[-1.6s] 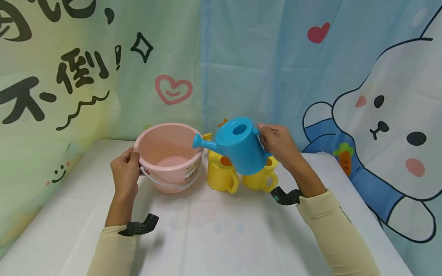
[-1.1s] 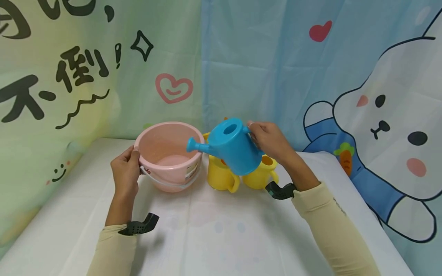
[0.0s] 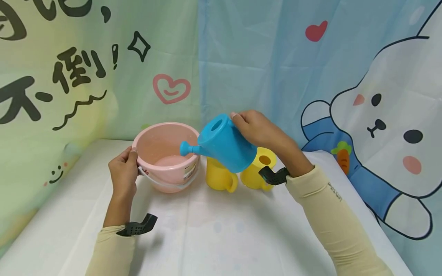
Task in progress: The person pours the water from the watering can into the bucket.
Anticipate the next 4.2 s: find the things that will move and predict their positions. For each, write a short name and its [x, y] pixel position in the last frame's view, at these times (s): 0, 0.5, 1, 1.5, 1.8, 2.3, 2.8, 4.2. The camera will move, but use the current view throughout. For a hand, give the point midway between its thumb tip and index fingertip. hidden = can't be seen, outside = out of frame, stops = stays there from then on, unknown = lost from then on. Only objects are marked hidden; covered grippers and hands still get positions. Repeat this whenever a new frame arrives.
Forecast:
right hand: [243, 124] [236, 122] [231, 120] [231, 120] [232, 117] stops

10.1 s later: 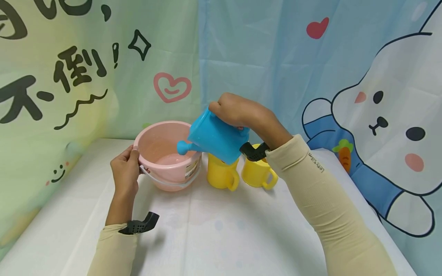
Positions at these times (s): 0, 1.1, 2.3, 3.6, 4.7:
blue watering can: [218, 136] [217, 136] [220, 137] [225, 146] [236, 147]
right hand: [227, 112] [223, 111] [231, 114] [247, 127] [262, 135]

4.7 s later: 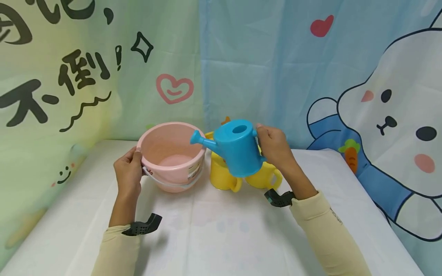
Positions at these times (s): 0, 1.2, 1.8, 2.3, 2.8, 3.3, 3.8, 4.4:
blue watering can: [238, 148] [275, 128] [290, 128] [300, 138] [302, 147] [298, 157] [295, 160] [296, 163]
right hand: [265, 136] [299, 131] [312, 136] [319, 146] [319, 153] [315, 160] [312, 161] [312, 168]

